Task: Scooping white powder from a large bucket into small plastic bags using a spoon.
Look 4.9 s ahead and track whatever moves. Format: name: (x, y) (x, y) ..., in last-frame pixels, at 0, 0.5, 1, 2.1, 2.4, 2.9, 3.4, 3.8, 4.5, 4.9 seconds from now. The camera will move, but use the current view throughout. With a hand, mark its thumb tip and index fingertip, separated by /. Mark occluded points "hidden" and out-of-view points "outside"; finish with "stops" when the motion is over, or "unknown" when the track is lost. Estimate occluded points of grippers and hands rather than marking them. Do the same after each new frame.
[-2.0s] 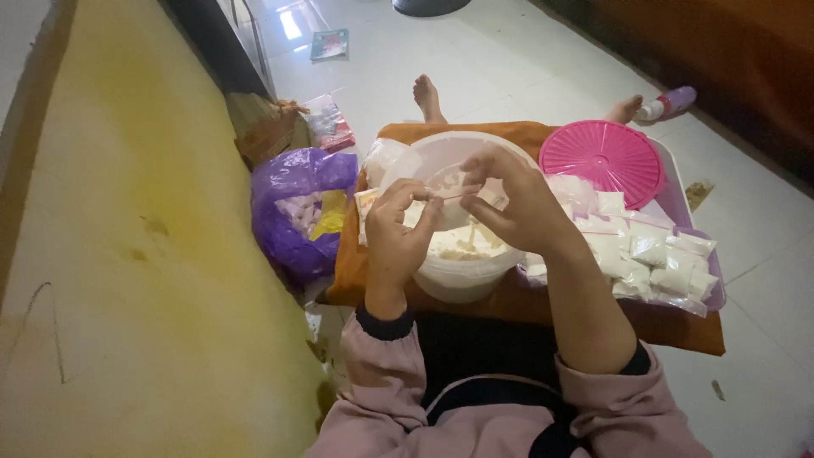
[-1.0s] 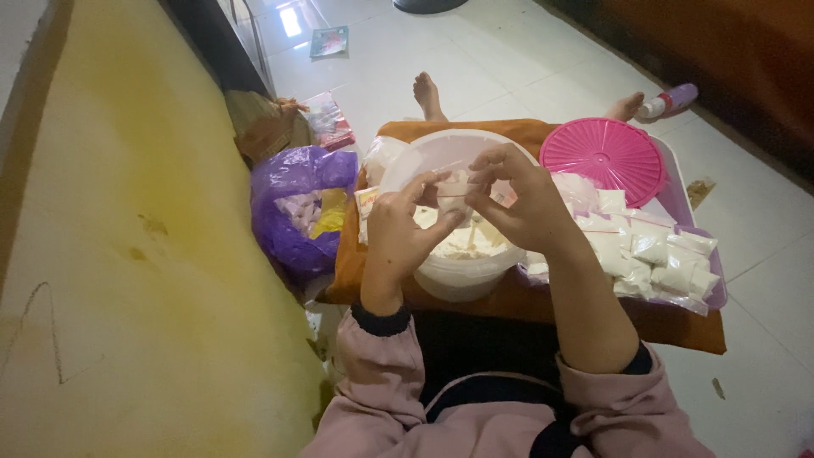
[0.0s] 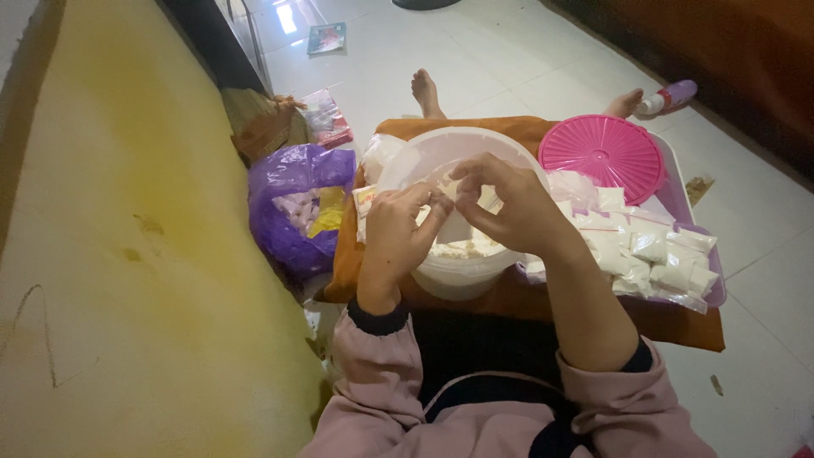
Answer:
left hand: (444, 203)/(446, 211) (444, 202)/(444, 205) (448, 200)/(447, 196) (440, 202)/(425, 200) (434, 199)/(420, 202) (446, 208)/(426, 194) (438, 203)/(413, 199) (434, 202)/(410, 201) (434, 203)/(414, 200) (429, 202)/(406, 207)
right hand: (459, 202)/(451, 174) (464, 203)/(458, 173) (467, 207)/(460, 176) (463, 194)/(469, 184) (468, 186)/(474, 178) (463, 197)/(469, 183) (470, 181)/(487, 166) (477, 178)/(482, 160) (463, 189)/(466, 183) (464, 189)/(464, 194)

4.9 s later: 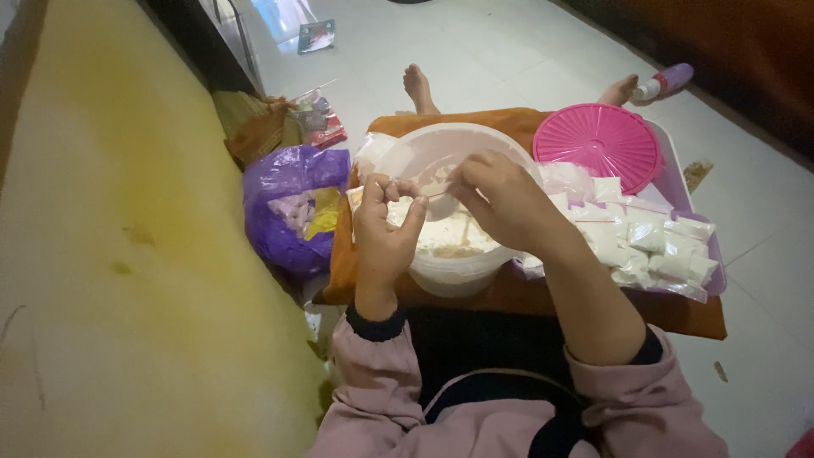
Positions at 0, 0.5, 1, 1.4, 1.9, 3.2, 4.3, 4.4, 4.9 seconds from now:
small zip bag filled with white powder: (440, 202) (628, 178) (641, 225) stops
small clear zip bag with red line: hidden hidden hidden hidden hidden hidden (560, 165) (564, 161) (534, 148)
left hand: (420, 200)/(396, 206) (419, 204)/(405, 204) (418, 205)/(398, 209) (420, 201)/(402, 205) (417, 196)/(405, 209) (415, 196)/(401, 212) (414, 194)/(398, 210) (414, 194)/(399, 210) (425, 197)/(422, 198)
right hand: (454, 186)/(455, 191) (658, 174)/(654, 167) (663, 270)/(640, 256) (604, 194)/(591, 191) (576, 191)/(565, 191) (569, 181)/(561, 157) (572, 155)/(571, 154) (577, 142)/(578, 142) (552, 141)/(555, 137)

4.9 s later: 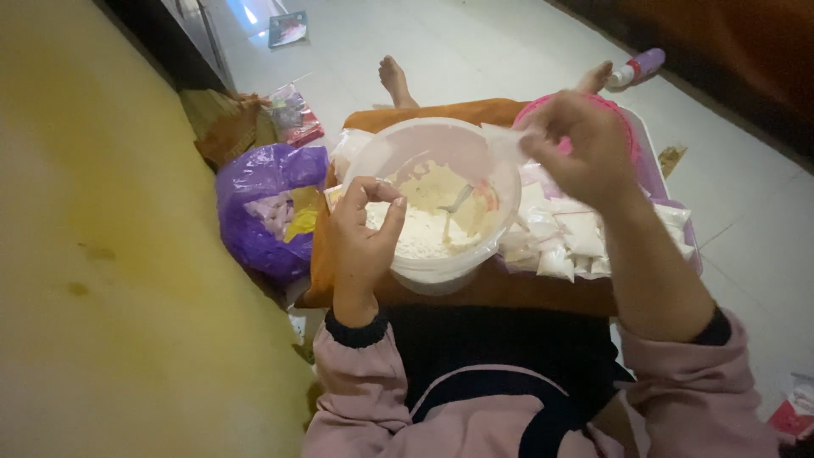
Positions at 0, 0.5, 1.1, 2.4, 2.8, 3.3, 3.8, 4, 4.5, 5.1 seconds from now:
small clear zip bag with red line: (507, 141) (417, 203) (420, 209) (419, 212) (412, 217) (406, 220) (405, 199) (408, 192) (411, 177) (405, 186)
left hand: (398, 199)/(394, 200) (420, 210)/(412, 186) (420, 206)/(414, 198) (410, 200)/(404, 199) (408, 200)/(404, 198) (401, 197)/(401, 195) (411, 194)/(396, 168) (403, 194)/(395, 172) (391, 189)/(370, 158) (440, 202)/(414, 162)
right hand: (526, 133)/(528, 129) (428, 220)/(446, 214) (428, 205)/(428, 207) (425, 197)/(430, 191) (422, 211)/(419, 206) (413, 233)/(422, 225) (426, 206)/(432, 205) (428, 201)/(434, 205) (455, 173)/(436, 193) (453, 191)/(417, 195)

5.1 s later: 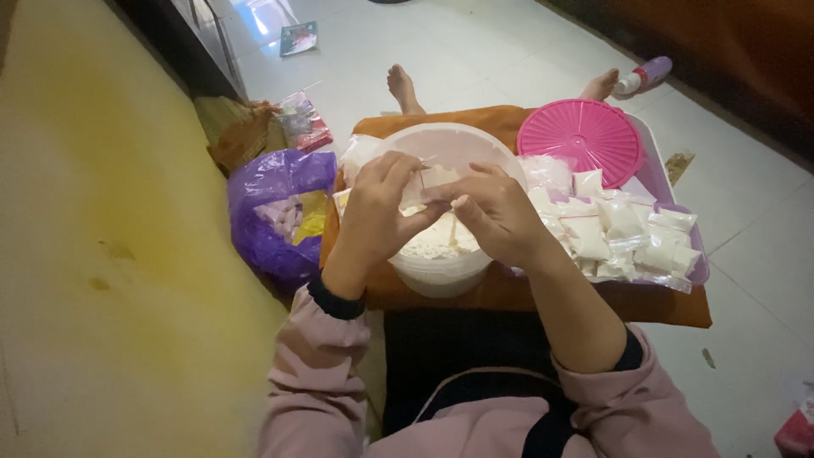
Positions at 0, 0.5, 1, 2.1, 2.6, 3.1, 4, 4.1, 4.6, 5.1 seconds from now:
long metal spoon: (454, 229) (454, 229) (454, 229) (454, 229) (454, 229) (457, 214) (439, 167) (434, 175) (465, 162) (461, 163)
left hand: (450, 205)/(426, 167) (446, 206)/(423, 173) (442, 203)/(426, 170) (444, 204)/(426, 177) (443, 197)/(419, 170) (440, 198)/(415, 175) stops
right hand: (464, 195)/(428, 199) (465, 189)/(434, 188) (454, 204)/(428, 197) (456, 195)/(431, 197) (474, 174)/(473, 151) (480, 226)/(483, 207) (451, 171)/(461, 172) (439, 178)/(443, 183) (480, 157)/(495, 168) (488, 159)/(499, 157)

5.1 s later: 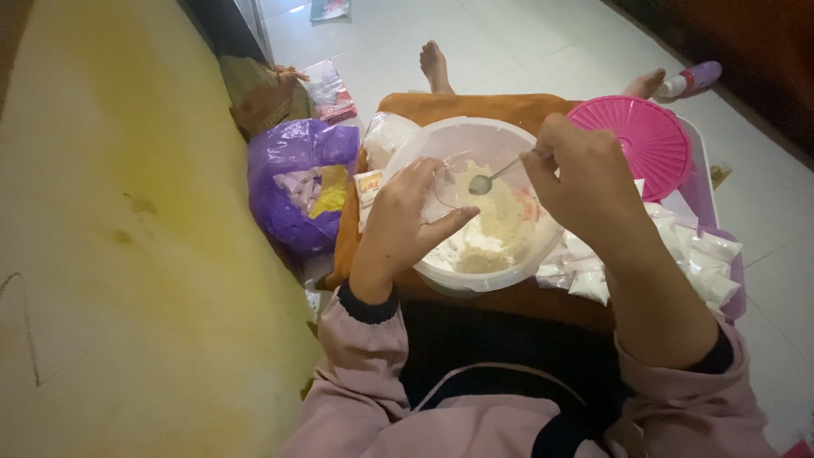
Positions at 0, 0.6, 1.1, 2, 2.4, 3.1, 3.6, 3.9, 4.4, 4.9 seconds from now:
small clear zip bag with red line: (443, 193) (444, 190) (446, 191) (453, 186) (447, 184) (444, 173) stops
long metal spoon: (511, 165) (484, 188) (529, 165) (541, 167) (522, 181) (516, 183) (540, 166) (545, 172) (503, 178) (490, 198)
left hand: (476, 206)/(448, 172) (477, 206)/(449, 171) (475, 207)/(450, 168) (471, 201)/(455, 164) (468, 204)/(454, 171) (462, 198)/(447, 141) (465, 171)/(439, 129) (471, 181)/(443, 135) (473, 178)/(446, 142) (480, 186)/(456, 139)
right hand: (530, 160)/(542, 159) (484, 180)/(496, 179) (587, 136)/(596, 150) (600, 142)/(617, 148) (562, 166)/(579, 166) (564, 177)/(588, 182) (619, 166)/(657, 169) (583, 144)/(601, 158) (503, 159)/(518, 161) (495, 190)/(491, 185)

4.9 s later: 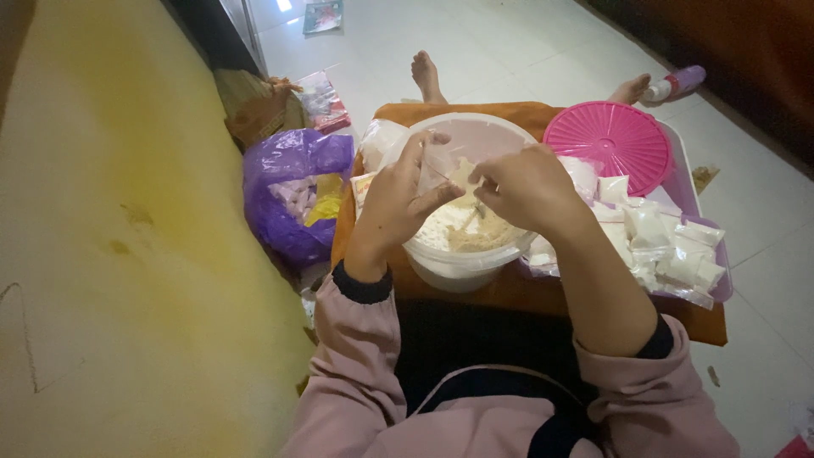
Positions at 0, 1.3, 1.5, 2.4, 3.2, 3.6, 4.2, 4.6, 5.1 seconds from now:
small clear zip bag with red line: (436, 167) (435, 168) (435, 170) (438, 171) (435, 173) (437, 173) (450, 189) (448, 187) (442, 179)
long metal spoon: (481, 195) (493, 163) (497, 162) (501, 160) (496, 190) (526, 159) (580, 141) (531, 160) (530, 170)
left hand: (470, 182)/(446, 138) (463, 176)/(446, 155) (465, 176)/(448, 157) (468, 181)/(448, 164) (465, 184)/(445, 166) (467, 180)/(445, 162) (473, 204)/(444, 162) (471, 204)/(449, 164) (467, 188)/(441, 176)
right hand: (486, 189)/(482, 184) (518, 134)/(506, 144) (530, 132)/(512, 143) (524, 131)/(514, 143) (495, 161)/(499, 168) (565, 126)/(546, 139) (652, 114)/(638, 114) (579, 136)/(565, 146) (577, 173)/(566, 170)

